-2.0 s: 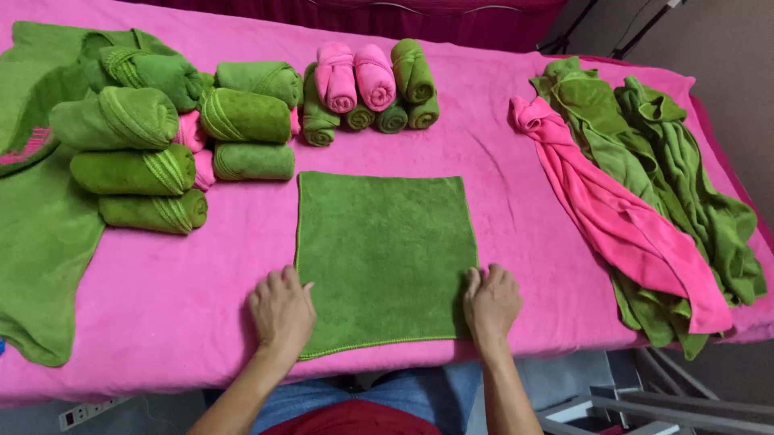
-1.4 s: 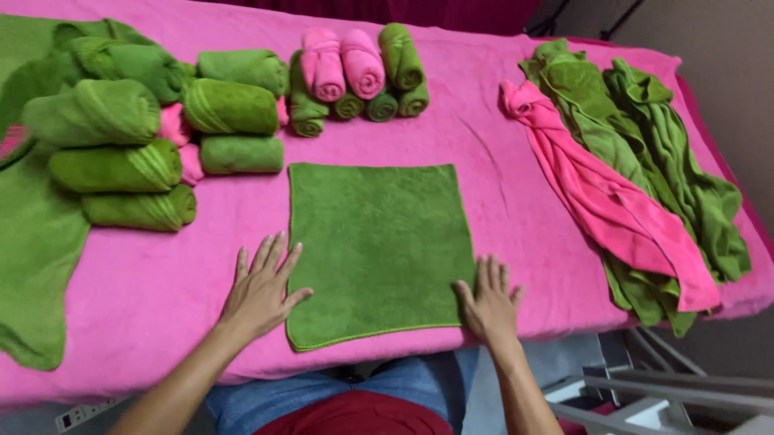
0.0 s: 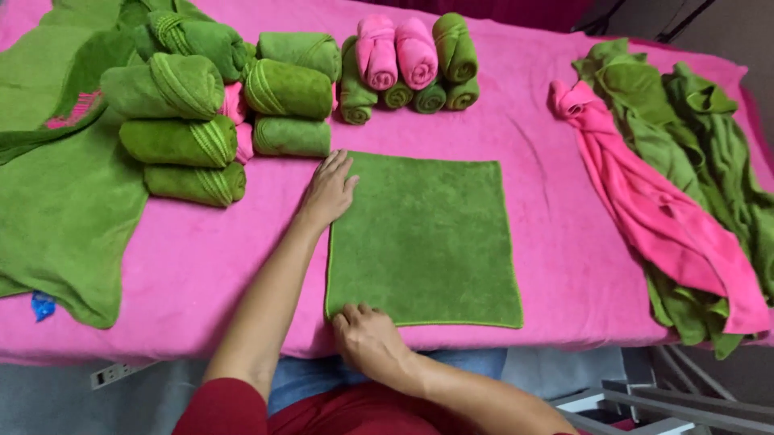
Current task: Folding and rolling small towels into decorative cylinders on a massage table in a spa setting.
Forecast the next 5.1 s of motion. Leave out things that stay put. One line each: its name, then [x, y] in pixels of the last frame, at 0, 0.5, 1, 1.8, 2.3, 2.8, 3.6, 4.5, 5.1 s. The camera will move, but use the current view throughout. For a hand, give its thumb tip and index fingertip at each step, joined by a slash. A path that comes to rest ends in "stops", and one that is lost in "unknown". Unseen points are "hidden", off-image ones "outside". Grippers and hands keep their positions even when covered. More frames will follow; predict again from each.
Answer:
small green towel: [423, 242] [437, 227] [453, 210] [450, 211] [438, 206] stops
left hand: [357, 176]/[351, 154] [332, 180]/[353, 164] [352, 147]/[358, 146] [412, 184]/[403, 166] [391, 183]/[378, 154] [412, 205]/[408, 176] [396, 192]/[381, 164] [410, 198]/[383, 162] [401, 191]/[373, 158]
right hand: [341, 329]/[344, 332] [462, 209]/[459, 206] [497, 158]/[499, 159] [494, 161]/[504, 151] [467, 175]/[483, 160] [443, 273]/[472, 240] [394, 225]/[410, 192] [439, 193]/[445, 168] [438, 217]/[458, 190]

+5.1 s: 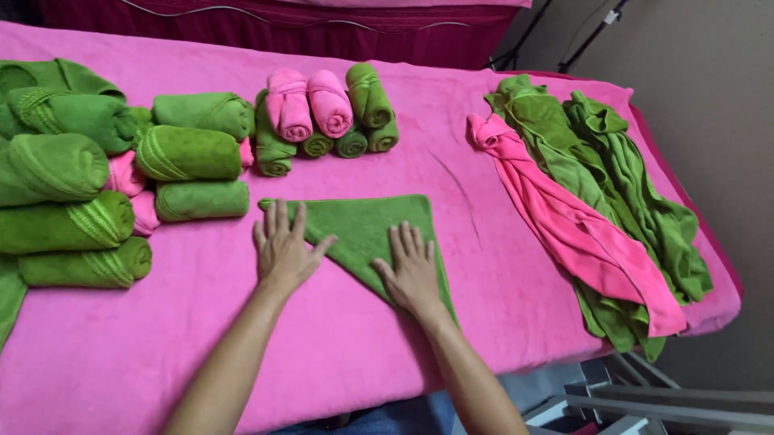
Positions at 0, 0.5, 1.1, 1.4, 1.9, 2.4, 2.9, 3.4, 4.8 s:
small green towel: [370, 242] [370, 242] [390, 250] [391, 247] [388, 244] [371, 251] [382, 255] stops
left hand: [333, 239]/[302, 207] [342, 254]/[319, 216] [340, 250]/[309, 219] [349, 254]/[338, 230] [407, 265]/[400, 245] [390, 227]/[369, 214] [381, 245]/[356, 196] [379, 252]/[391, 222] [384, 244]/[358, 208]
right hand: [373, 260]/[392, 229] [440, 236]/[449, 224] [425, 208]/[426, 195] [423, 206]/[423, 196] [420, 205]/[417, 193] [401, 262]/[389, 236] [436, 258]/[426, 255] [409, 259]/[401, 255] [404, 288]/[421, 251]

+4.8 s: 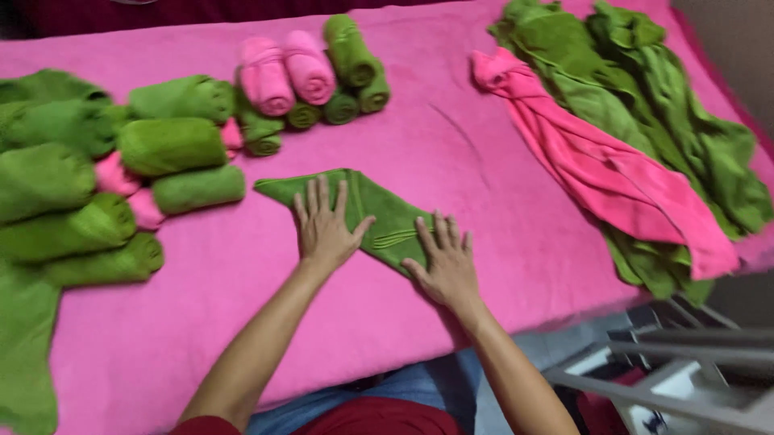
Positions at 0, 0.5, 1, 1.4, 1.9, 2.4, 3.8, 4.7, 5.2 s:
small green towel: [377, 225] [377, 225] [375, 226] [381, 224] [395, 275] [384, 286] [354, 249] [354, 262] [354, 262]
left hand: [374, 218]/[345, 183] [332, 205]/[301, 170] [400, 284]/[396, 224] [400, 283]/[398, 219] [366, 291]/[394, 268] [377, 300]/[377, 268] [368, 354]/[334, 318] [338, 399]/[360, 368] [343, 368]/[360, 346]
right hand: [402, 261]/[417, 220] [412, 267]/[426, 230] [450, 293]/[480, 269] [457, 282]/[463, 294] [486, 328]/[485, 275] [434, 221]/[429, 215] [329, 257]/[332, 211] [390, 341]/[374, 324] [389, 343]/[381, 316]

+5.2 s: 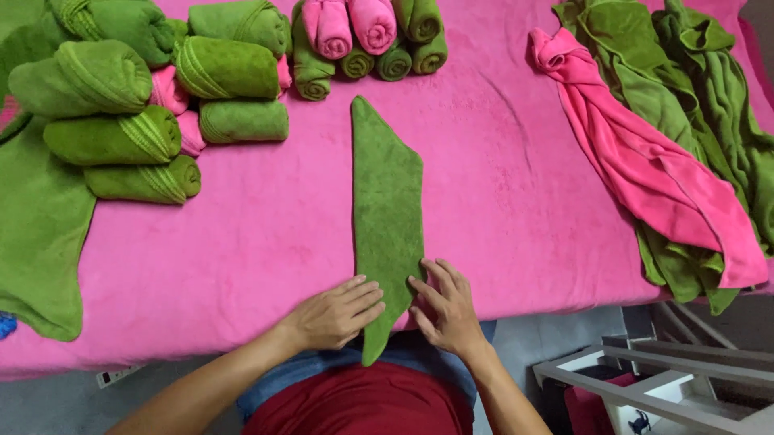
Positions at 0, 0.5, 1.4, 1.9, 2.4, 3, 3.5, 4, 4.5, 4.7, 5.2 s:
small green towel: [388, 224] [387, 205] [387, 206] [387, 203] [387, 208] [385, 200] [385, 195] [383, 193] [383, 191] stops
left hand: [364, 325]/[385, 305] [370, 259]/[355, 251] [377, 276]/[377, 237] [374, 277]/[375, 234] [370, 275]/[376, 245] [374, 289]/[364, 266] [376, 278]/[379, 242] [370, 251]/[379, 232] [368, 251]/[378, 229] [372, 261]/[375, 228] [369, 239]/[374, 219]
right hand: [413, 307]/[410, 279] [399, 285]/[411, 284] [393, 275]/[393, 258] [360, 308]/[377, 257] [414, 307]/[418, 286] [379, 275]/[378, 269] [376, 261]/[386, 262] [385, 242]/[390, 243] [374, 258]/[371, 250] [372, 253]/[369, 239] [375, 241]/[372, 227]

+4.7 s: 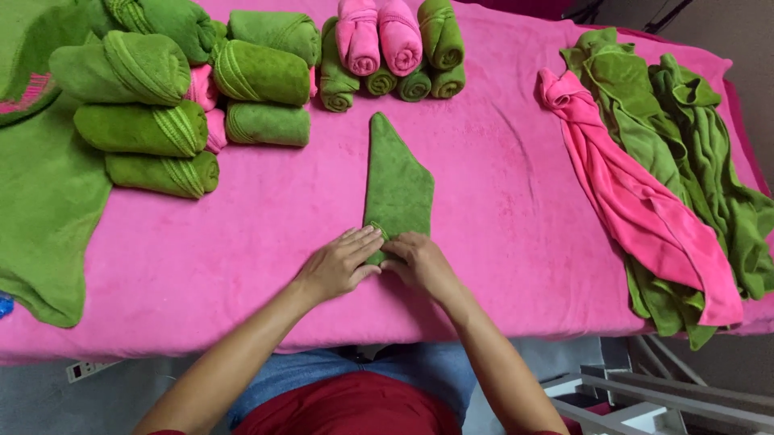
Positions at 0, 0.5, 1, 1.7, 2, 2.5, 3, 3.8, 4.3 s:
small green towel: [398, 201] [399, 199] [398, 190] [398, 176] [391, 170] [393, 170] [376, 218] [362, 260] [380, 263]
left hand: [381, 271]/[387, 239] [381, 249]/[387, 230] [382, 216]/[382, 211] [384, 191]/[381, 191] [392, 187]/[373, 170] [390, 161]/[363, 170] [401, 217]/[385, 210] [367, 270]/[382, 253] [371, 280]/[379, 249]
right hand: [382, 262]/[381, 249] [387, 251]/[385, 237] [380, 246]/[390, 223] [381, 223]/[392, 204] [391, 181]/[394, 170] [397, 199]/[400, 162] [375, 255]/[387, 213] [401, 322]/[388, 282] [394, 288]/[390, 280]

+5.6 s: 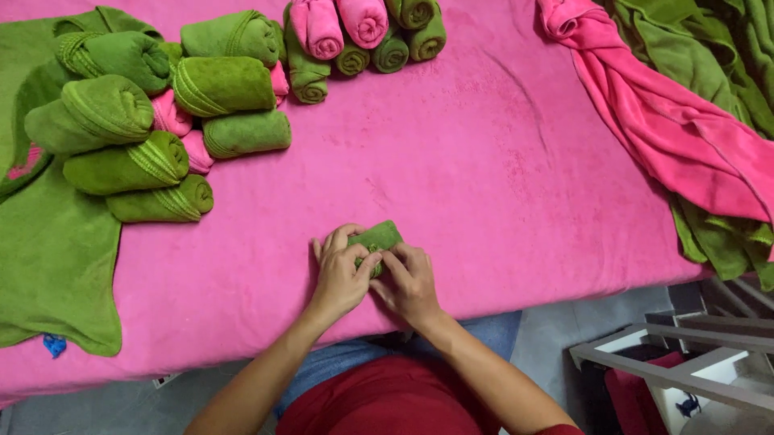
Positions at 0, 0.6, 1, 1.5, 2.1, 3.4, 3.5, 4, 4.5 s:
small green towel: [373, 249] [371, 246] [372, 245] [367, 242] [368, 238] [361, 240] [360, 239] [357, 236] [371, 237]
left hand: [380, 255]/[370, 266] [378, 270]/[366, 255] [380, 265]/[362, 259] [373, 252]/[356, 253] [377, 250]/[353, 226] [374, 269]/[349, 210] [368, 267]/[349, 212] [365, 247]/[338, 235] [375, 266]/[373, 209]
right hand: [371, 275]/[381, 253] [367, 269]/[388, 251] [371, 272]/[383, 259] [378, 267]/[390, 252] [381, 240]/[384, 208] [366, 210]/[363, 208] [358, 207]/[362, 211] [361, 269]/[376, 221] [380, 212]/[379, 202]

